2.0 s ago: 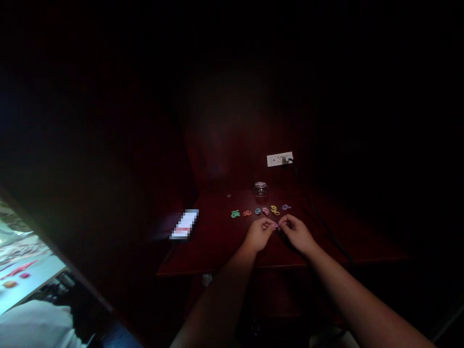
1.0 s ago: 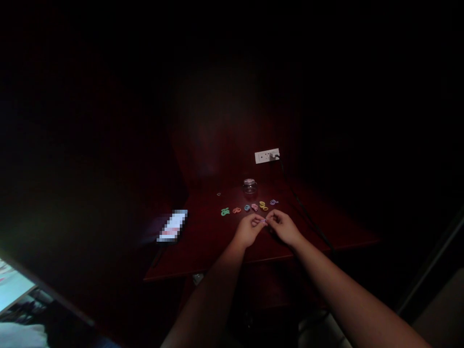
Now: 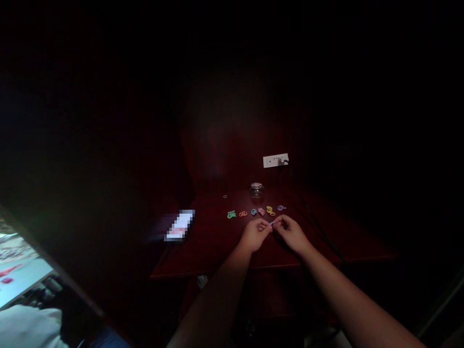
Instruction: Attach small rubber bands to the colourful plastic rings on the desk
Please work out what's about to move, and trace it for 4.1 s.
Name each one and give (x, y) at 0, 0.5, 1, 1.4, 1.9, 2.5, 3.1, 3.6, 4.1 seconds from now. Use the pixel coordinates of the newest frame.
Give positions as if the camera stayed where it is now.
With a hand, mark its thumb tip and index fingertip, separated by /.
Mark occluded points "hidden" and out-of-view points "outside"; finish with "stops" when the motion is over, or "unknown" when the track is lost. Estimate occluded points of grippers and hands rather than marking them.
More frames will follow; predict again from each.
purple elastic band: (272, 224) (273, 227) (276, 227) (275, 226) (292, 203) (281, 206) (282, 208) hidden hidden
left hand: (273, 228)/(272, 229) (272, 229)/(272, 230) (272, 229)/(272, 231) (274, 229)/(273, 226) (274, 231)/(273, 232) (274, 232)/(273, 233) (260, 220)/(259, 221) (216, 201)/(217, 199) (223, 199)/(223, 200)
right hand: (274, 226)/(274, 224) (276, 225)/(275, 227) (278, 225)/(278, 226) (279, 223)/(279, 226) (292, 202)/(291, 205) (284, 206)/(283, 207) (293, 203)/(290, 207) (269, 229)/(271, 233) (268, 229)/(270, 234)

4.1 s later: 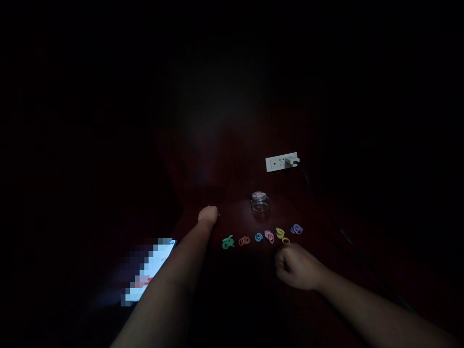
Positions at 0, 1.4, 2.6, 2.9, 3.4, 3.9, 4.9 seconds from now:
greyish elastic band: (218, 215) (252, 272) (251, 276) (250, 280) (252, 281) (253, 279) (242, 273)
left hand: (218, 215)/(217, 217) (254, 271)/(249, 262) (251, 268)/(247, 261) (254, 270)/(247, 263) (254, 273)/(248, 262) (255, 274)/(250, 263) (240, 265)/(241, 266)
right hand: (283, 269)/(286, 277) (256, 271)/(258, 277) (257, 276)/(256, 272) (256, 280)/(256, 274) (259, 274)/(260, 278) (259, 273)/(261, 277) (262, 268)/(262, 272)

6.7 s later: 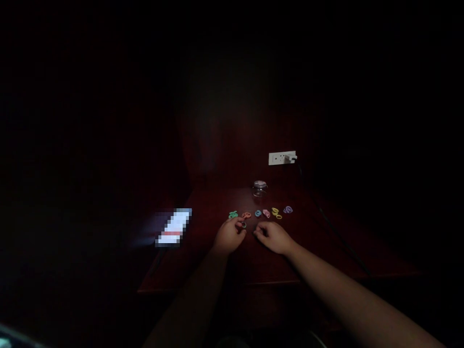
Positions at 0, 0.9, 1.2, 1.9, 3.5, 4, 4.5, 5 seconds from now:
small clear jar: (260, 190) (260, 190) (260, 190) (260, 190) (255, 188) (245, 220) (258, 263) (259, 259)
round jar lid: (260, 184) (260, 184) (260, 184) (260, 184) (255, 181) (247, 212) (263, 252) (266, 253)
left hand: (244, 231)/(244, 221) (245, 230)/(246, 223) (248, 230)/(249, 228) (249, 230)/(248, 231) (244, 223)/(243, 221) (259, 236)/(241, 208) (268, 289)/(268, 246) (259, 275)/(264, 243)
right hand: (257, 234)/(260, 238) (252, 227)/(251, 228) (252, 229)/(250, 230) (254, 230)/(254, 232) (249, 182)/(256, 179) (240, 212)/(251, 210) (274, 277)/(251, 241) (279, 263)/(258, 250)

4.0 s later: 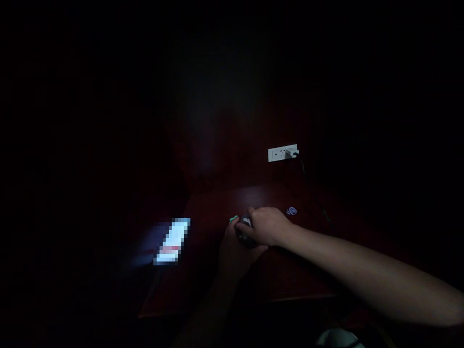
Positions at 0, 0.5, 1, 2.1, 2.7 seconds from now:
small clear jar: (246, 232) (261, 292) (262, 288) (224, 249) (225, 249)
round jar lid: (246, 224) (265, 284) (269, 287) (237, 220) (232, 222)
left hand: (262, 249)/(240, 219) (272, 326)/(271, 267) (261, 310)/(266, 262) (234, 263)/(215, 237) (237, 263)/(217, 236)
right hand: (239, 226)/(252, 219) (278, 313)/(252, 266) (283, 294)/(259, 278) (237, 233)/(236, 216) (238, 228)/(233, 229)

